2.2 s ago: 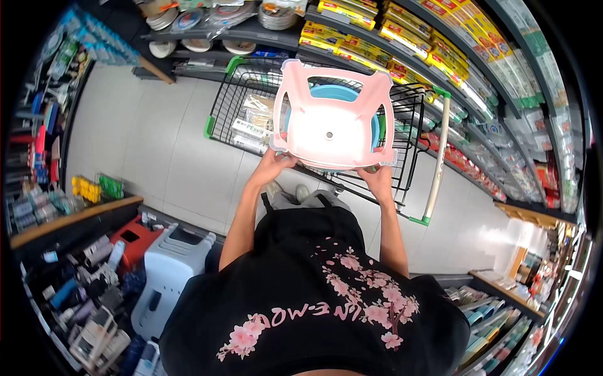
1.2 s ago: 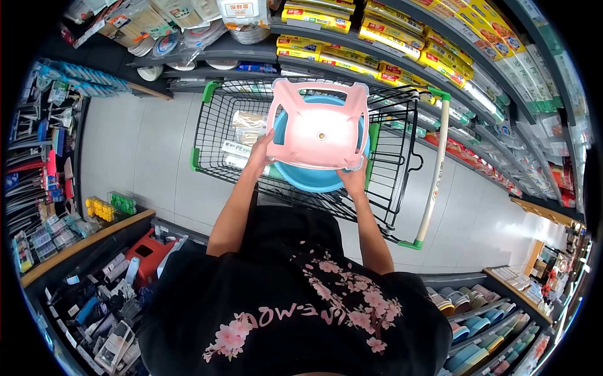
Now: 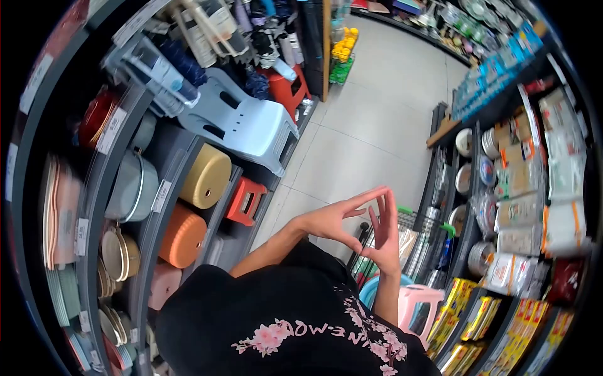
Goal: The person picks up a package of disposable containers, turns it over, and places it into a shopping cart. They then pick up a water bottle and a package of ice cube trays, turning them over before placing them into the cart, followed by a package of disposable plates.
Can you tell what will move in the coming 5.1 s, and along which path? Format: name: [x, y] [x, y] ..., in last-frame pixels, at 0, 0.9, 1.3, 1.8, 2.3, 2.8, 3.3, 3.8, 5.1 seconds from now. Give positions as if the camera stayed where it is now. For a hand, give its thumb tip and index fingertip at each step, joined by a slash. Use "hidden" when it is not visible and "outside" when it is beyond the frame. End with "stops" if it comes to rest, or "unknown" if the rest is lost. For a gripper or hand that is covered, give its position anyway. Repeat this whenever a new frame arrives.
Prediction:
left hand: [360, 257]/[385, 188] [248, 173]/[239, 121] [266, 184]/[228, 141] [322, 202]/[254, 178] [330, 217]/[255, 203] [339, 198]/[268, 171] unknown
right hand: [360, 253]/[393, 191] [246, 175]/[247, 119] [265, 185]/[234, 137] [323, 202]/[257, 172] [333, 214]/[255, 192] [340, 197]/[270, 164] [340, 181]/[280, 141] [295, 220]/[237, 173] [353, 119]/[321, 76]

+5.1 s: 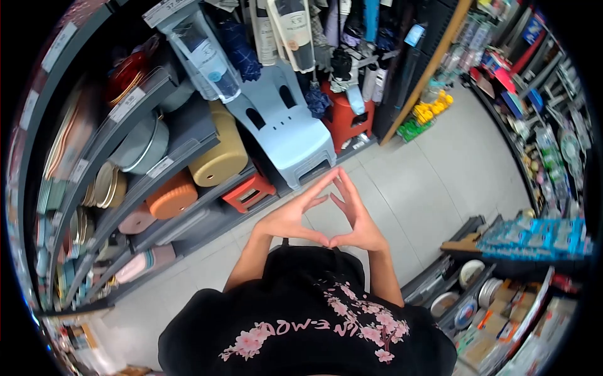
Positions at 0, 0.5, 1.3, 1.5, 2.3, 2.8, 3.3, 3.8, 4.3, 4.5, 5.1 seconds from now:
white plastic pouch: hidden hidden [347, 72] [347, 72] [347, 72] [347, 72] [342, 73] [354, 78] [382, 89] [394, 95] [396, 93]
left hand: [329, 244]/[333, 168] [393, 240]/[393, 171] [436, 215]/[445, 165] [428, 176]/[425, 131] [401, 99]/[392, 77] [407, 89]/[393, 70] [388, 102]/[381, 101] [387, 93]/[382, 93] [394, 81]/[377, 78] [403, 85]/[395, 85] [415, 85]/[395, 82]
right hand: [329, 250]/[342, 171] [399, 241]/[397, 171] [439, 215]/[448, 168] [429, 176]/[430, 133] [400, 101]/[398, 77] [406, 88]/[398, 71] [355, 73]/[355, 64] [366, 71]/[363, 68] [395, 79]/[386, 77] [409, 81]/[400, 78] [414, 78]/[404, 74]

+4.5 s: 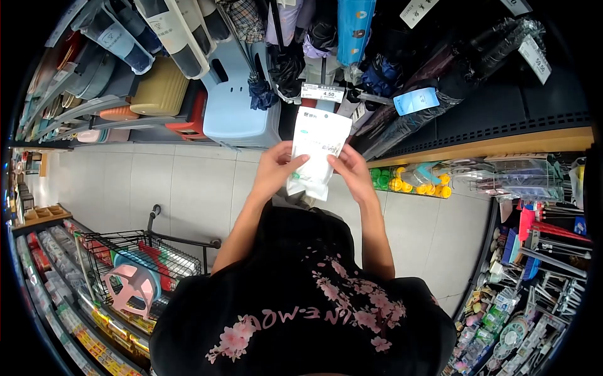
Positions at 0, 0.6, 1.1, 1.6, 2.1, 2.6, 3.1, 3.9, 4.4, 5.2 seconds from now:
white plastic pouch: [317, 153] [284, 162] [206, 211] [160, 289] [165, 324] [166, 330] [160, 330] [147, 300] [127, 289] [126, 303]
left hand: [309, 159]/[305, 147] [277, 184]/[262, 156] [199, 243]/[182, 220] [164, 317]/[150, 303] [172, 345]/[162, 336] [172, 350]/[162, 341] [167, 349]/[156, 341] [152, 310]/[150, 309] [132, 294]/[132, 297] [127, 302]/[132, 302]
right hand: [329, 158]/[331, 143] [297, 170]/[295, 151] [207, 219]/[202, 201] [163, 306]/[156, 291] [168, 336]/[159, 324] [167, 338]/[158, 328] [162, 338]/[153, 325] [143, 299]/[142, 294] [124, 286]/[124, 284] [124, 300]/[123, 296]

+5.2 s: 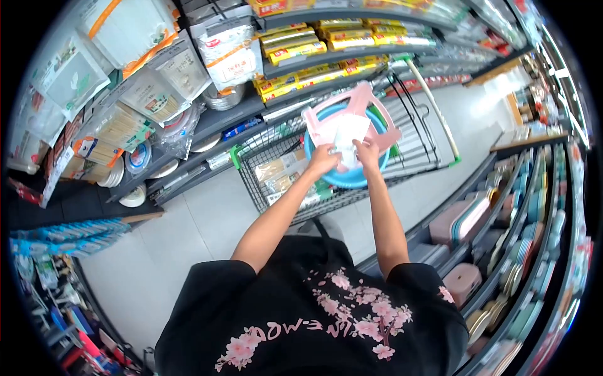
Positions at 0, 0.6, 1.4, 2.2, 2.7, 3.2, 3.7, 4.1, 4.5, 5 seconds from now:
white plastic pouch: [349, 137] [335, 131] [336, 135] stops
left hand: [344, 155]/[337, 148] [344, 138]/[339, 143] [381, 178]/[360, 161] [359, 308]/[314, 278] [355, 348]/[319, 318] [363, 358]/[334, 325] unknown
right hand: [354, 140]/[360, 136] [339, 140]/[341, 137] [377, 174]/[359, 155] [361, 312]/[321, 273] [358, 351]/[327, 315] [366, 357]/[342, 324] [384, 351]/[357, 321] [423, 328]/[404, 294] [448, 307]/[437, 270] [467, 284]/[463, 245]

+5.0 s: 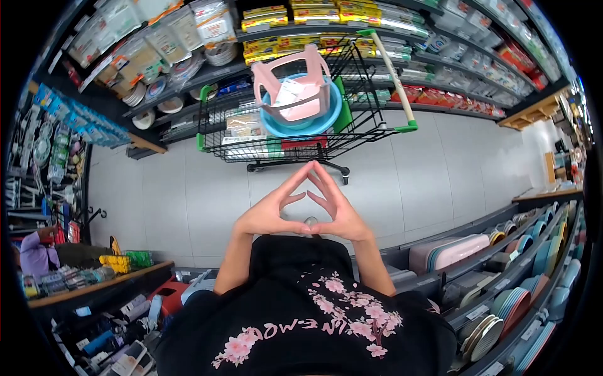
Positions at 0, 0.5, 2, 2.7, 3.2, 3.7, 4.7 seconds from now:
left hand: [310, 233]/[311, 163] [365, 179]/[375, 140] [452, 145]/[477, 139] [511, 179]/[517, 166] unknown
right hand: [311, 233]/[319, 163] [367, 178]/[380, 143] [460, 146]/[479, 148] [510, 179]/[515, 170] unknown

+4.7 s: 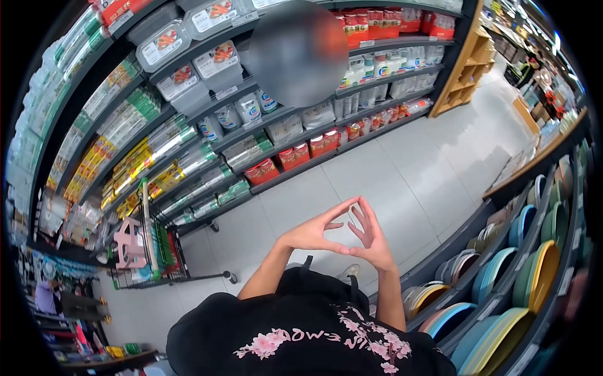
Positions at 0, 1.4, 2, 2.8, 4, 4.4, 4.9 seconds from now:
pack of round disposable containers: [284, 43] [284, 43] [284, 43] [284, 43] [285, 43] [288, 38] [311, 41]
left hand: [348, 253]/[355, 199] [347, 178]/[336, 138] [307, 138]/[298, 109] [350, 75]/[333, 60] [293, 41]/[268, 42] [296, 37]/[270, 36] [326, 47]/[293, 43]
right hand: [349, 254]/[363, 200] [348, 178]/[341, 137] [309, 137]/[303, 108] [351, 76]/[337, 60] [292, 49]/[296, 37] [295, 44]/[299, 32] [324, 47]/[324, 35]

